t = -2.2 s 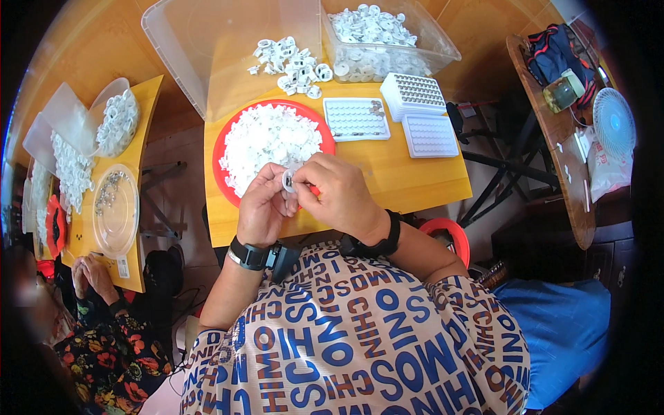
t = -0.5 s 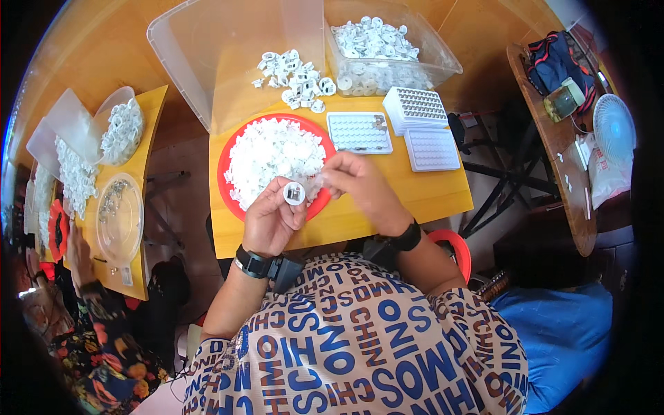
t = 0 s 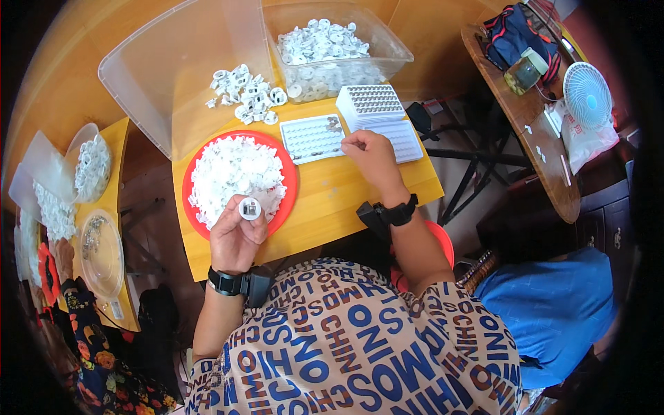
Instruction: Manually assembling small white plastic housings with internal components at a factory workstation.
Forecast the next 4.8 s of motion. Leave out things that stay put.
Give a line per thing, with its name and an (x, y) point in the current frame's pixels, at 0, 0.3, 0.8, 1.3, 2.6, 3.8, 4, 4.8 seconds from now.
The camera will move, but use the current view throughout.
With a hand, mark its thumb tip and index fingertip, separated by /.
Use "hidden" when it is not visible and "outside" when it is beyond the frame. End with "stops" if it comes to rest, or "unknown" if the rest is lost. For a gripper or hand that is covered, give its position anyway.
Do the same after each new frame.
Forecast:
small silver button cell: hidden hidden (334, 147) (281, 185) hidden hidden hidden hidden
left hand: (235, 205)/(246, 202) (232, 207)/(243, 204) (234, 207)/(247, 205) (238, 207)/(250, 206) (248, 206)/(256, 206) (249, 209)/(256, 209) (239, 208)/(246, 209) (227, 208)/(236, 206)
right hand: (345, 146)/(345, 144) (337, 153)/(339, 148) (337, 151)/(337, 151) (289, 187)/(288, 185) (266, 209)/(267, 203) (262, 211)/(262, 204) (262, 205)/(259, 198) (265, 189)/(263, 183)

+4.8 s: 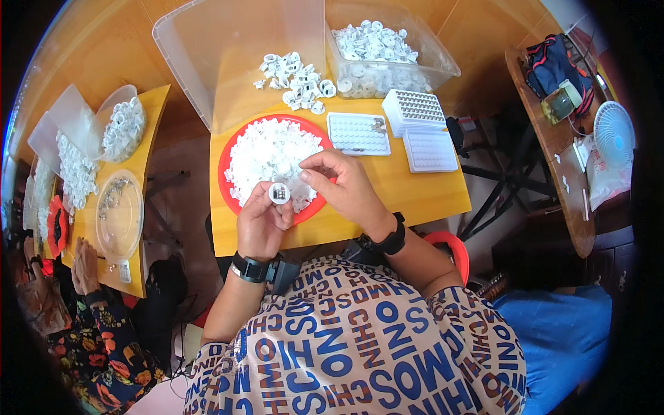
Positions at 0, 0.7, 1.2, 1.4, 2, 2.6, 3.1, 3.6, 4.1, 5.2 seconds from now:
round white plastic housing: (279, 193) (242, 192) (252, 190) (255, 189) (259, 189) (264, 191) (269, 196) (263, 193) (263, 193) (274, 193)
small white plastic insert: hidden hidden hidden hidden (289, 145) (296, 167) (281, 181) (282, 189) stops
left hand: (265, 188)/(273, 188) (229, 192)/(235, 181) (238, 189)/(246, 182) (240, 188)/(249, 180) (246, 187)/(253, 184) (251, 188)/(259, 186) (254, 191)/(264, 189) (248, 189)/(261, 188) (249, 191)/(261, 187) (260, 187)/(271, 185)
right hand: (307, 175)/(306, 169) (305, 124)/(306, 120) (298, 149)/(297, 145) (302, 144)/(301, 138) (292, 148)/(296, 147) (299, 174)/(293, 159) (289, 188)/(281, 175) (286, 190)/(275, 181) (284, 193)/(276, 188) (281, 188)/(280, 182)

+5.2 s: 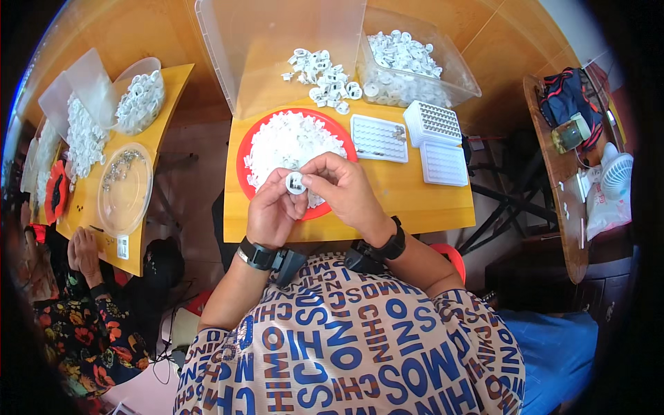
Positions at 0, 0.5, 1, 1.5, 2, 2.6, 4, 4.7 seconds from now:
round white plastic housing: (296, 184) (298, 185) (297, 187) (303, 180) (301, 182) (303, 183) (312, 183) (315, 182)
left hand: (281, 176)/(292, 176) (283, 177)/(296, 176) (286, 177)/(295, 178) (297, 184)/(308, 173) (296, 184)/(305, 175) (296, 186)/(306, 174) (299, 180)/(313, 170) (303, 180)/(310, 173)
right hand: (304, 179)/(303, 174) (304, 182)/(304, 179) (303, 188)/(307, 182) (311, 182)/(315, 174) (310, 187)/(311, 181) (308, 189)/(311, 183) (317, 173)/(316, 180) (322, 177)/(323, 172)

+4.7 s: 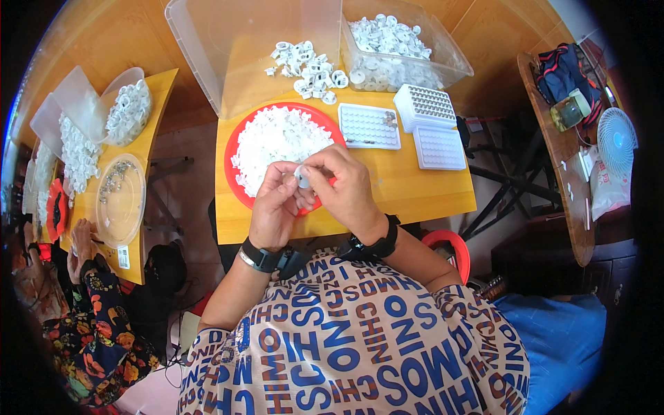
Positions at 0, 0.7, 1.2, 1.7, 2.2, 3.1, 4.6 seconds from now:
round white plastic housing: (303, 176) (298, 182) (290, 184) (290, 184) (275, 170) (323, 214) (351, 152)
left hand: (290, 175)/(297, 168) (286, 175)/(294, 174) (294, 181)/(298, 178) (292, 181)/(298, 176) (269, 165)/(275, 152) (303, 210)/(312, 195) (222, 200)/(216, 180)
right hand: (310, 171)/(310, 166) (308, 179)/(303, 171) (311, 180)/(305, 174) (311, 179)/(309, 171) (294, 183)/(293, 177) (325, 229)/(334, 214) (342, 159)/(351, 147)

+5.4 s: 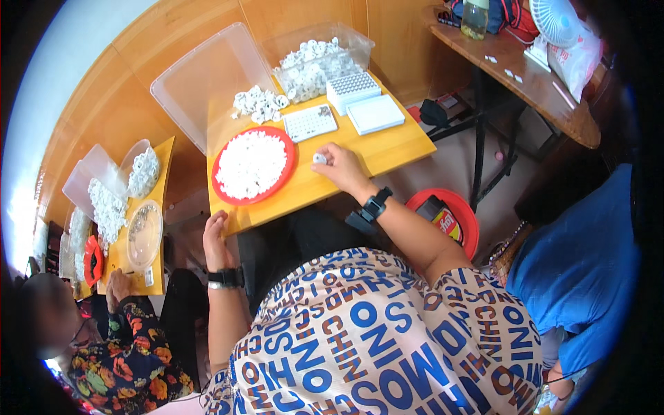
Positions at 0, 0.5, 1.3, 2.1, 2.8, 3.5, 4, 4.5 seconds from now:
round white plastic housing: (321, 159) (327, 79) hidden hidden hidden hidden hidden hidden
round white plastic housing: (276, 116) (276, 116) (276, 116) (276, 116) (276, 108) (267, 145) (262, 160) (261, 162)
left hand: (217, 219)/(221, 211) (206, 220)/(220, 217) (247, 212)/(263, 210) (234, 219)/(253, 216) (240, 221)/(258, 219) (265, 162)/(275, 152) (269, 174)/(272, 168) (259, 175)/(267, 176)
right hand: (313, 166)/(320, 154) (319, 89)/(327, 75) (299, 123)/(302, 115) (289, 127)/(290, 121) (284, 118)/(287, 114) (286, 154)/(275, 156) (277, 162)/(276, 170) (274, 167)/(276, 170)

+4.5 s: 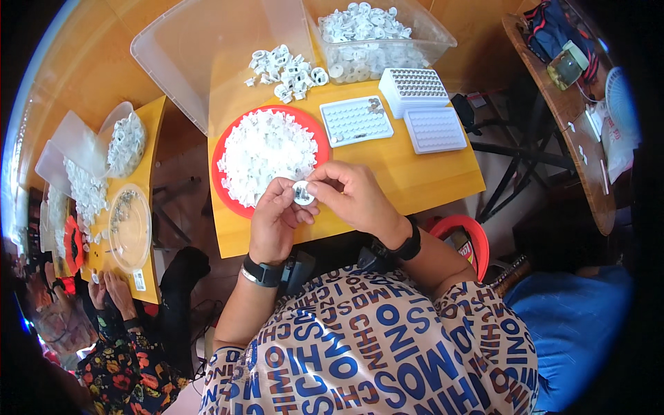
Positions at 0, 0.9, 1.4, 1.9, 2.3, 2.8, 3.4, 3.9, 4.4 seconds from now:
round white plastic housing: (303, 193) (273, 197) (274, 205) (272, 208) (284, 210) (296, 215) (275, 209) stops
small silver button cell: hidden hidden (378, 104) (309, 172) (286, 210) hidden hidden hidden hidden
small silver button cell: hidden hidden hidden hidden hidden hidden hidden (357, 125) (329, 145)
left hand: (287, 189)/(297, 189) (260, 199)/(270, 193) (259, 202)/(273, 197) (257, 206)/(271, 204) (272, 205)/(280, 201) (283, 211)/(292, 209) (261, 208)/(271, 205) stops
right hand: (312, 186)/(312, 188) (353, 124)/(356, 122) (386, 108)/(384, 110) (322, 173)/(319, 163) (297, 212)/(291, 204) (303, 211)/(306, 205) (362, 134)/(363, 128) (361, 124)/(362, 123) (334, 145)/(334, 142)

